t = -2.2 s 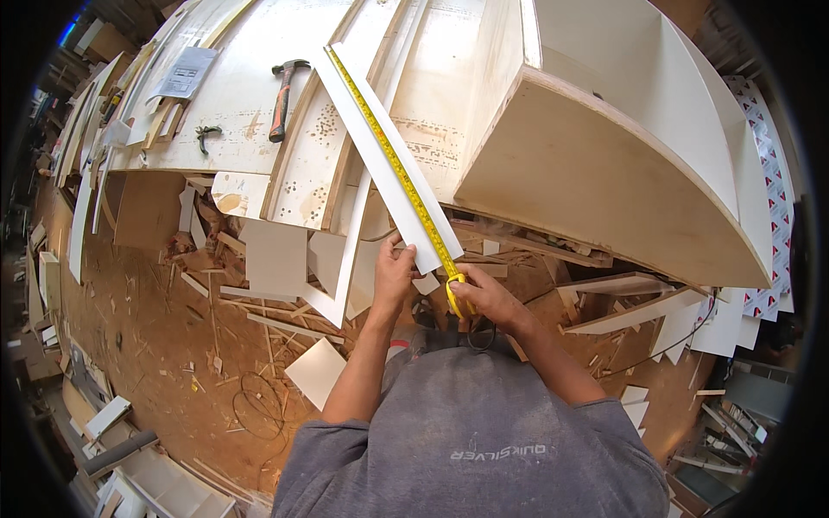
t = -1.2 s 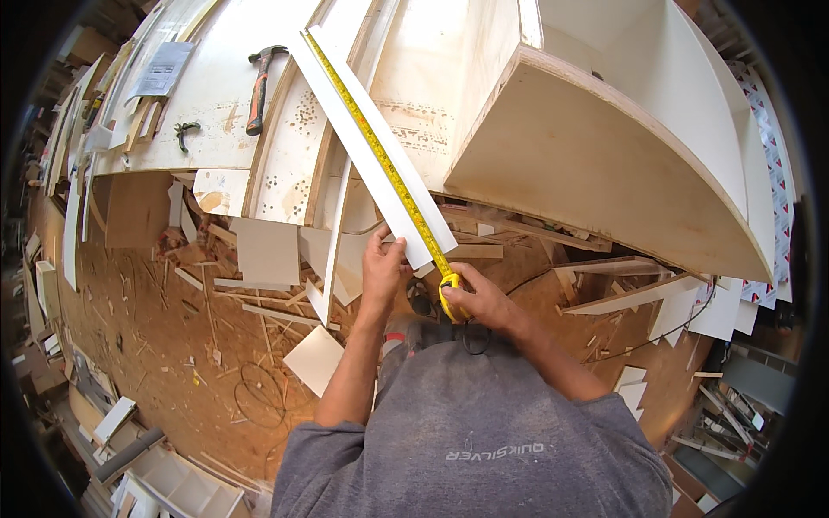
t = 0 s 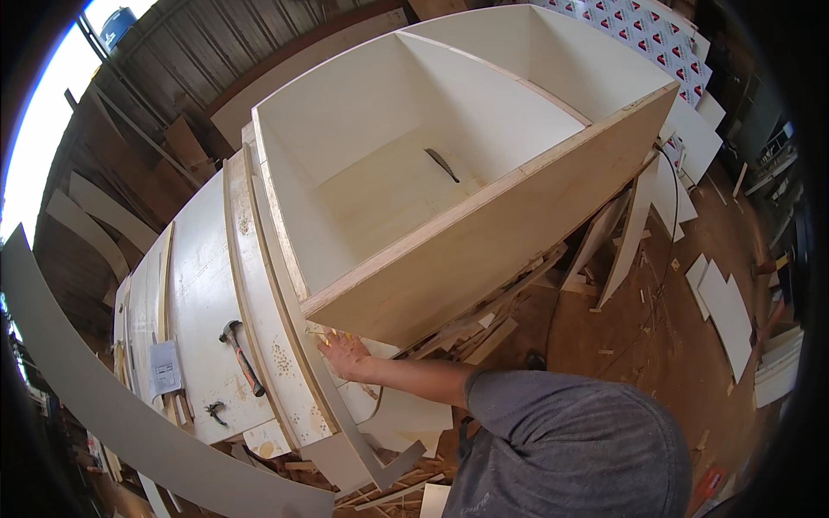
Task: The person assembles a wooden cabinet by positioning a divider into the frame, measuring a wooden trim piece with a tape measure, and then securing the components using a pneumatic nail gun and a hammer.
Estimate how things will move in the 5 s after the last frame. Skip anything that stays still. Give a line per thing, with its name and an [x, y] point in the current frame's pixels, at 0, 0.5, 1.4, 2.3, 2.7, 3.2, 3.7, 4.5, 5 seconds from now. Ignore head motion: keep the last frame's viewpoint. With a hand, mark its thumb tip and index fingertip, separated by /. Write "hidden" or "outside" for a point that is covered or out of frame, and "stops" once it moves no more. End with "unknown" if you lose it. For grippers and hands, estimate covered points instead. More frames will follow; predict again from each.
yellow tape measure: [326, 339] [412, 334] hidden hidden hidden hidden hidden hidden hidden
long white laminated plywood strip: [110, 421] [297, 53] [615, 30] [629, 87] [630, 96] [611, 113] [608, 116] [618, 129] [620, 113]
left hand: [285, 505]/[260, 497] [344, 370]/[290, 335] [561, 24]/[510, 5] [499, 120]/[487, 105] [512, 111]/[498, 100] [521, 104]/[502, 100] [530, 101]/[513, 99] [551, 96]/[540, 95] [567, 94]/[552, 98]
right hand: [335, 361]/[319, 335] [597, 286]/[574, 251] [656, 43]/[656, 32] [633, 99]/[629, 85] [635, 97]/[637, 96] [639, 87]/[644, 93] [642, 89]/[643, 91] [647, 92]/[647, 90] [645, 84]/[645, 83]

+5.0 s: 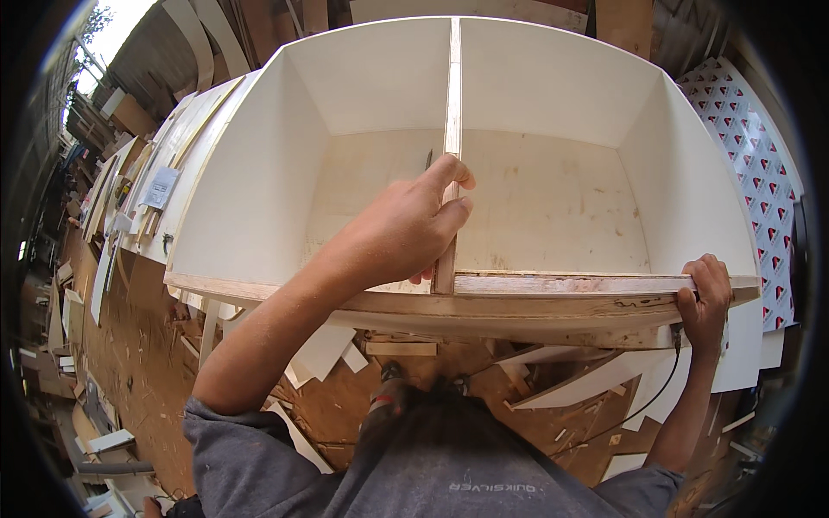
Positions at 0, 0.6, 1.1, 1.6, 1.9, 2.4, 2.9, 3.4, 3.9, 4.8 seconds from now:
long white laminated plywood strip: [609, 284] [633, 306] [624, 323] [651, 283] [657, 283] [653, 281] [629, 288] [668, 288] [607, 284] [618, 275]
left hand: [466, 204]/[461, 195] [433, 233]/[466, 202] [425, 262]/[465, 214] [409, 257]/[460, 215] [409, 260]/[447, 233] [450, 275]/[451, 265] [481, 282]/[454, 281] [470, 279]/[454, 276] [459, 269]/[479, 219] [471, 262]/[490, 208]
right hand: [679, 285]/[693, 280] [703, 281]/[697, 287] [709, 295]/[695, 294] [697, 269]/[688, 287] [689, 264]/[687, 290] [690, 259]/[688, 283] [691, 263]/[691, 284] [681, 273]/[682, 300] [697, 265]/[694, 283] [702, 258]/[699, 275]

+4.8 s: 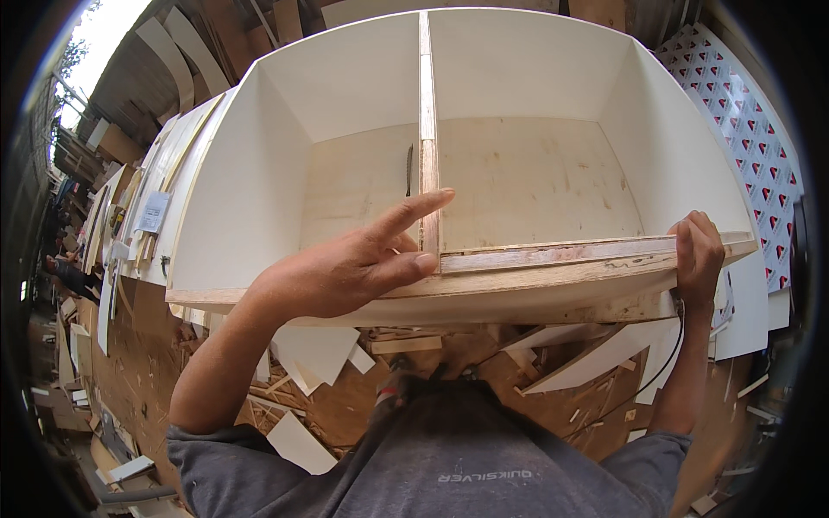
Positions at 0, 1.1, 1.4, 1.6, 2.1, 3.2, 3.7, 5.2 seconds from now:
long white laminated plywood strip: [596, 250] [618, 267] [614, 272] [614, 270] [617, 279] [627, 312] [613, 290] [601, 265]
left hand: [423, 253]/[440, 199] [417, 168]/[432, 128] [413, 231]/[459, 189] [413, 264]/[446, 214] [423, 275]/[433, 216] [444, 248]/[448, 215] [442, 239]/[455, 208] [419, 235]/[454, 216]
right hand: [683, 221]/[684, 240] [693, 227]/[685, 244] [694, 228]/[685, 246] [693, 226]/[683, 244] [703, 225]/[690, 245] [713, 254]/[695, 266] [708, 239]/[696, 257] [636, 262]/[643, 250]

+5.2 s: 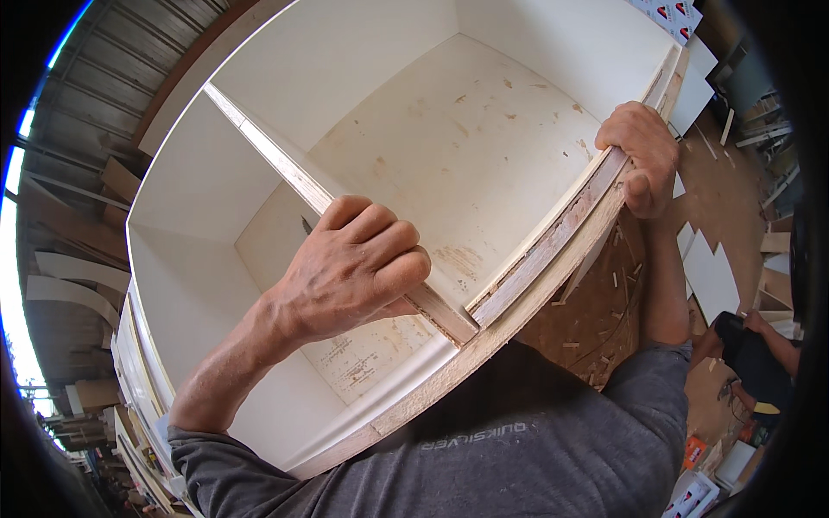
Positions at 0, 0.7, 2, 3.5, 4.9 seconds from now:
long white laminated plywood strip: [589, 197] [594, 188] [593, 191] [602, 188] [603, 175]
left hand: [394, 306]/[416, 274] [412, 310]/[411, 273] [430, 294]/[496, 287] [436, 307]/[491, 280] [444, 310]/[486, 287]
right hand: [632, 178]/[610, 143] [624, 149]/[612, 148] [584, 216]/[578, 158] [484, 358]/[477, 335] [607, 89]/[626, 114]

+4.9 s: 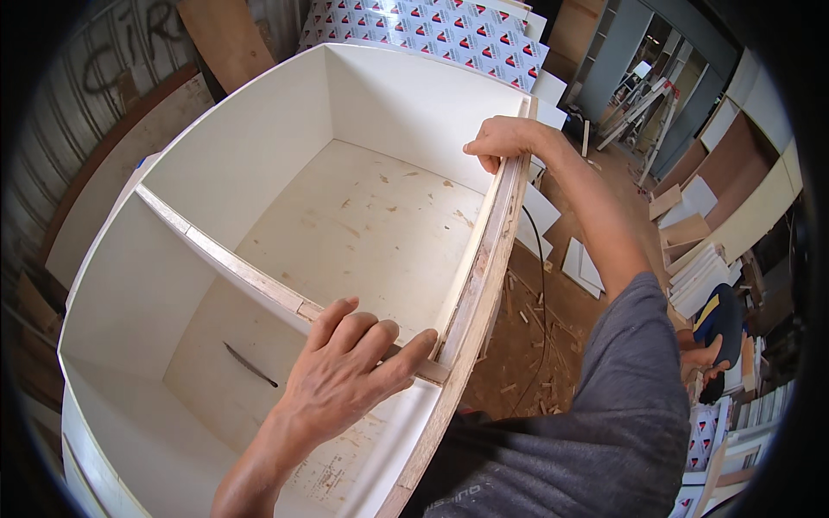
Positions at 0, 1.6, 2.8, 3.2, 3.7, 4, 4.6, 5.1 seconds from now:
long white laminated plywood strip: [490, 227] [480, 239] [485, 244] [483, 231] [467, 186] [455, 173] [435, 210] [465, 220]
left hand: [402, 374]/[433, 337] [373, 358]/[446, 341] [378, 365]/[449, 350] [374, 370]/[431, 351] [355, 356]/[421, 324] [350, 352]/[402, 323] [359, 379]/[386, 342] [382, 363]/[399, 313]
right hand: [475, 159]/[494, 173] [462, 186]/[479, 189] [529, 87]/[529, 88] [523, 82]/[526, 81] [475, 263]/[481, 248] [504, 232]/[505, 223] [485, 188]/[479, 175] [508, 183]/[507, 160]

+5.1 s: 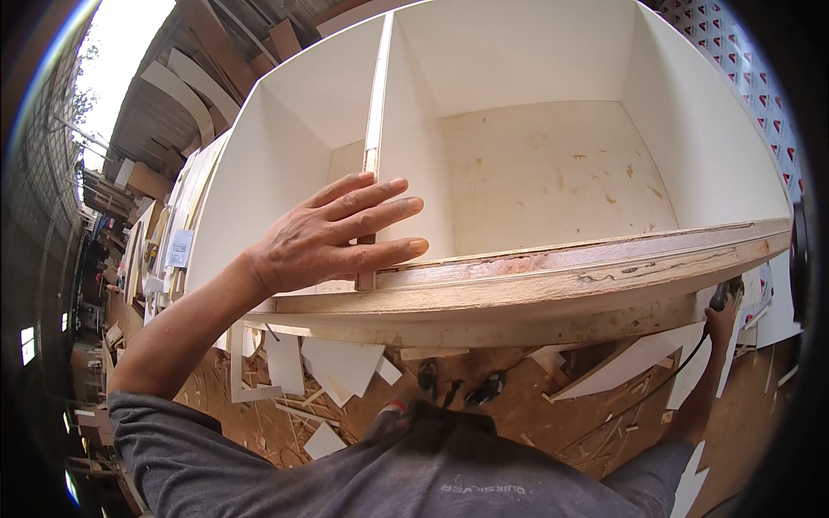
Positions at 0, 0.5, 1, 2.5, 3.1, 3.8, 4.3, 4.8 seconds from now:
long white laminated plywood strip: [583, 255] [595, 253] [588, 239] [548, 232] [569, 228] [573, 222] [583, 220] [636, 245]
gray pneumatic nail gun: [728, 291] [699, 394] [533, 474] [398, 426] [414, 389] [400, 404] [400, 410] [635, 451]
left hand: [374, 265]/[418, 248] [380, 271]/[438, 256] [396, 255]/[443, 240] [393, 249]/[443, 242] [398, 247]/[447, 243] [399, 248]/[441, 227] [400, 249]/[442, 233] [345, 297]/[385, 278]
right hand: [714, 308]/[732, 288] [686, 417]/[710, 406] [533, 473]/[543, 471] [367, 394]/[407, 381] [363, 393]/[415, 358] [369, 388]/[397, 361] [371, 391]/[400, 362] [614, 426]/[638, 423]

